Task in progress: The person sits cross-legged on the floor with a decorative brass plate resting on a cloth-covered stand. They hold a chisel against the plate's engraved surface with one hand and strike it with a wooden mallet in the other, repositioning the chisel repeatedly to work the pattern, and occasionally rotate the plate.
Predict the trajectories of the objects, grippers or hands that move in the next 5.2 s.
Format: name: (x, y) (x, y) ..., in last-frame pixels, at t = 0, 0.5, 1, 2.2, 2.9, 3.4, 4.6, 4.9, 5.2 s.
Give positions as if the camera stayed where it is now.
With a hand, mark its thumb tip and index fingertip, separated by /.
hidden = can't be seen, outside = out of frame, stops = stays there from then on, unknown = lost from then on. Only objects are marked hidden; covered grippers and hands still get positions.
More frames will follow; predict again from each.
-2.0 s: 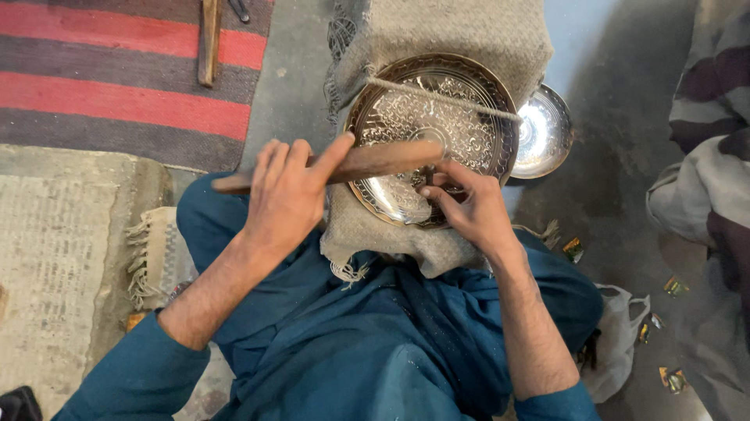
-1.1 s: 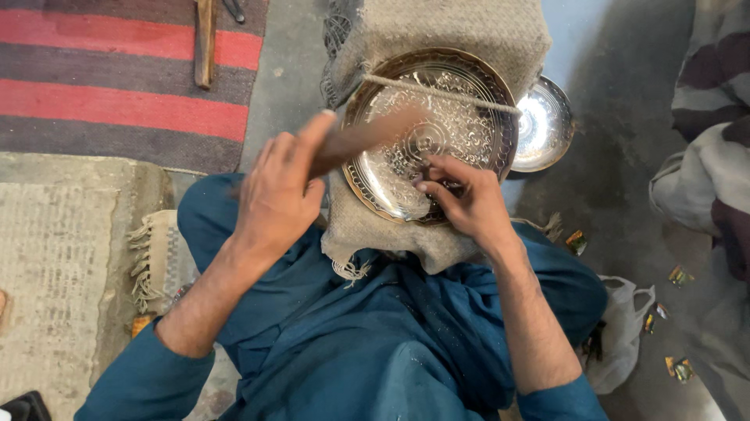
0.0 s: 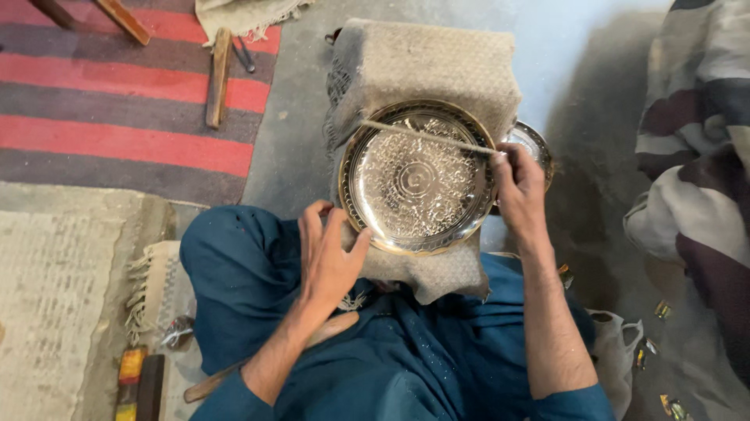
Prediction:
wooden stick mallet: (287, 349) (287, 349) (287, 349) (284, 353) (308, 254) (317, 219) (318, 206) stops
small metal chisel: hidden hidden hidden (419, 209) (395, 211) (394, 216) (400, 209) stops
left hand: (366, 233)/(348, 215) (353, 152)/(351, 125) (351, 192)/(341, 160) (286, 369)/(288, 337) (312, 284)/(310, 252) (306, 247)/(315, 192) (299, 224)/(319, 181) stops
right hand: (497, 155)/(492, 153) (493, 163)/(484, 169) (502, 161)/(490, 167) (420, 214)/(422, 192) (405, 224)/(399, 196) (399, 227)/(392, 202) (398, 223)/(400, 200) stops

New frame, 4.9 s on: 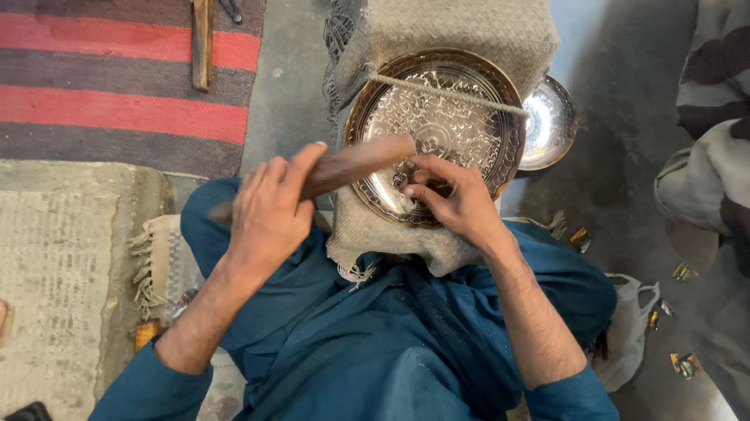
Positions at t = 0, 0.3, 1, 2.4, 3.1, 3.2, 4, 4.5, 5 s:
wooden stick mallet: (320, 177) (318, 181) (316, 178) (337, 131) (359, 134) (377, 125) (358, 128) (370, 124) (348, 115)
small metal chisel: (410, 175) (410, 177) (408, 176) (439, 185) stops
left hand: (305, 199)/(315, 145) (304, 199)/(320, 148) (305, 201)/(315, 144) (334, 147)/(387, 107) (333, 161)/(380, 111) (342, 162)/(386, 103) (336, 150)/(383, 106) (333, 140)/(381, 104) (338, 130)/(388, 97)
right hand: (409, 190)/(411, 163) (411, 192)/(411, 164) (409, 192)/(409, 166) (429, 195)/(442, 177) (432, 189)/(448, 174) stops

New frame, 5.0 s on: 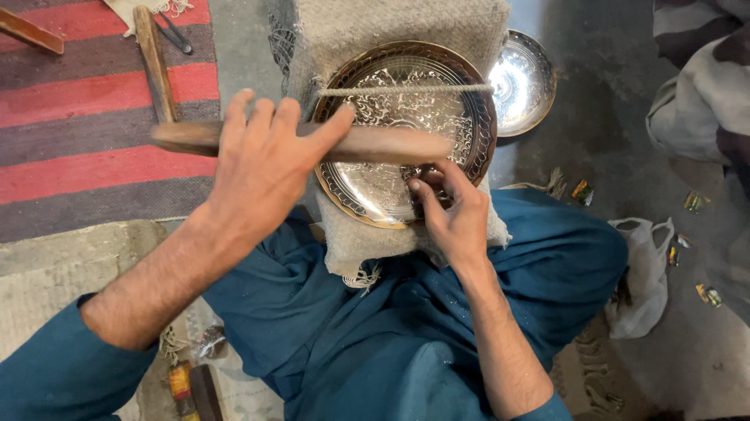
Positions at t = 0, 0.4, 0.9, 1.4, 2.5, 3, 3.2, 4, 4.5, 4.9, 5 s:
wooden stick mallet: (305, 141) (320, 147) (307, 211) (301, 175) (312, 174) (299, 185) (299, 187) (303, 158) (293, 341) (325, 362) (325, 362)
small metal chisel: (422, 173) (441, 168) (406, 171) (403, 171) (404, 168) (404, 172) (405, 172) (404, 169) (521, 139) (514, 146) (516, 151)
left hand: (306, 149)/(347, 105) (297, 186)/(313, 118) (305, 238)/(302, 186) (287, 193)/(304, 131) (296, 199)/(305, 136) (289, 190)/(309, 136) (290, 191)/(310, 138) (285, 192)/(310, 140) (290, 362)/(306, 316) (333, 220)/(320, 218) (352, 209)/(332, 209)
right hand: (416, 183)/(430, 160) (430, 176)/(433, 156) (406, 186)/(405, 156) (403, 186)/(403, 160) (401, 182)/(404, 153) (402, 182)/(405, 154) (402, 183)/(405, 158) (402, 185)/(402, 159) (512, 140)/(521, 123) (507, 151)/(514, 133) (509, 155)/(516, 137)

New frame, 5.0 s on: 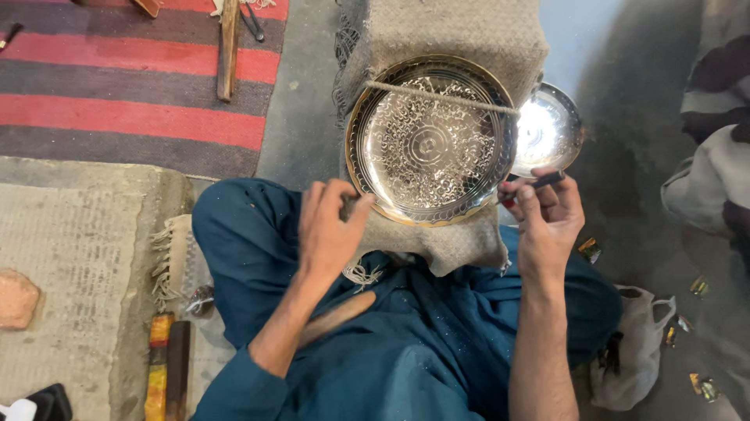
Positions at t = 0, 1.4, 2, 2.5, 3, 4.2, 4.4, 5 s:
wooden stick mallet: (307, 334) (311, 325) (296, 228) (303, 181) (297, 173) (305, 163) (299, 169) (300, 159)
small metal chisel: (532, 185) (427, 189) (394, 178) stops
left hand: (368, 203)/(350, 199) (311, 343)/(314, 304) (302, 263)/(303, 231) (302, 216)/(306, 155) (291, 211)/(295, 156) (296, 199)/(305, 142) (295, 195)/(306, 140) (297, 198)/(299, 133)
right hand: (525, 188)/(535, 172) (429, 197)/(428, 176) (397, 191)/(395, 167) stops

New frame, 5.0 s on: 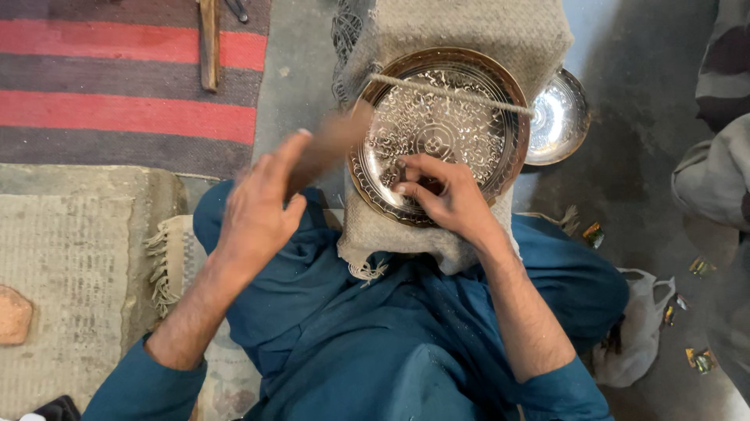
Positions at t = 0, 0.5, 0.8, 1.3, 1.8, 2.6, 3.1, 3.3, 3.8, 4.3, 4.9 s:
wooden stick mallet: (305, 167) (296, 167) (316, 163) (303, 158) (315, 148) (308, 156) (321, 144) (318, 143) (305, 157) (327, 157) (314, 141)
small metal chisel: (401, 174) (414, 170) (414, 174) (412, 177) (414, 172) (414, 174) (412, 172) (412, 172) (412, 174) (424, 172) (421, 172)
left hand: (299, 200)/(298, 133) (293, 194)/(289, 137) (302, 195)/(315, 134) (288, 162)/(330, 121) (305, 181)/(318, 112) (298, 162)/(330, 120) (309, 178)/(320, 114) (308, 177)/(318, 112) (290, 162)/(327, 122) (310, 187)/(330, 133) (302, 139)/(344, 106)
right hand: (400, 189)/(403, 167) (410, 185)/(411, 159) (411, 187)/(413, 161) (406, 188)/(414, 165) (407, 185)/(416, 161) (409, 185)/(416, 164) (408, 186)/(412, 162) (408, 184)/(411, 160) (407, 184)/(413, 160) (417, 185)/(423, 156) (412, 181)/(422, 155)

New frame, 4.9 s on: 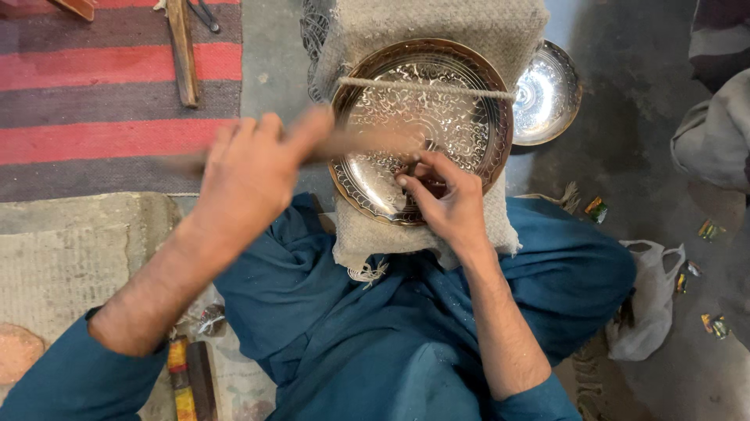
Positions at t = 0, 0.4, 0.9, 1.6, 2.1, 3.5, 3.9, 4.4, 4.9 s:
wooden stick mallet: (295, 150) (315, 150) (294, 154) (319, 140) (293, 153) (295, 144) (312, 131) (336, 136) (300, 139)
small metal chisel: (410, 167) (412, 165) (409, 171) (408, 166) (407, 170) (421, 180) (423, 170) stops
left hand: (283, 149)/(321, 111) (299, 178)/(319, 118) (283, 155)/(326, 112) (297, 173)/(317, 107) (282, 153)/(325, 112) (289, 147)/(344, 110) (289, 153)/(330, 94) (309, 168)/(343, 103) (298, 140)/(343, 104)
right hand: (402, 178)/(410, 150) (403, 175)/(410, 147) (402, 176)/(412, 156) (402, 176)/(408, 148) (401, 177)/(406, 151) (410, 185)/(420, 163) stops

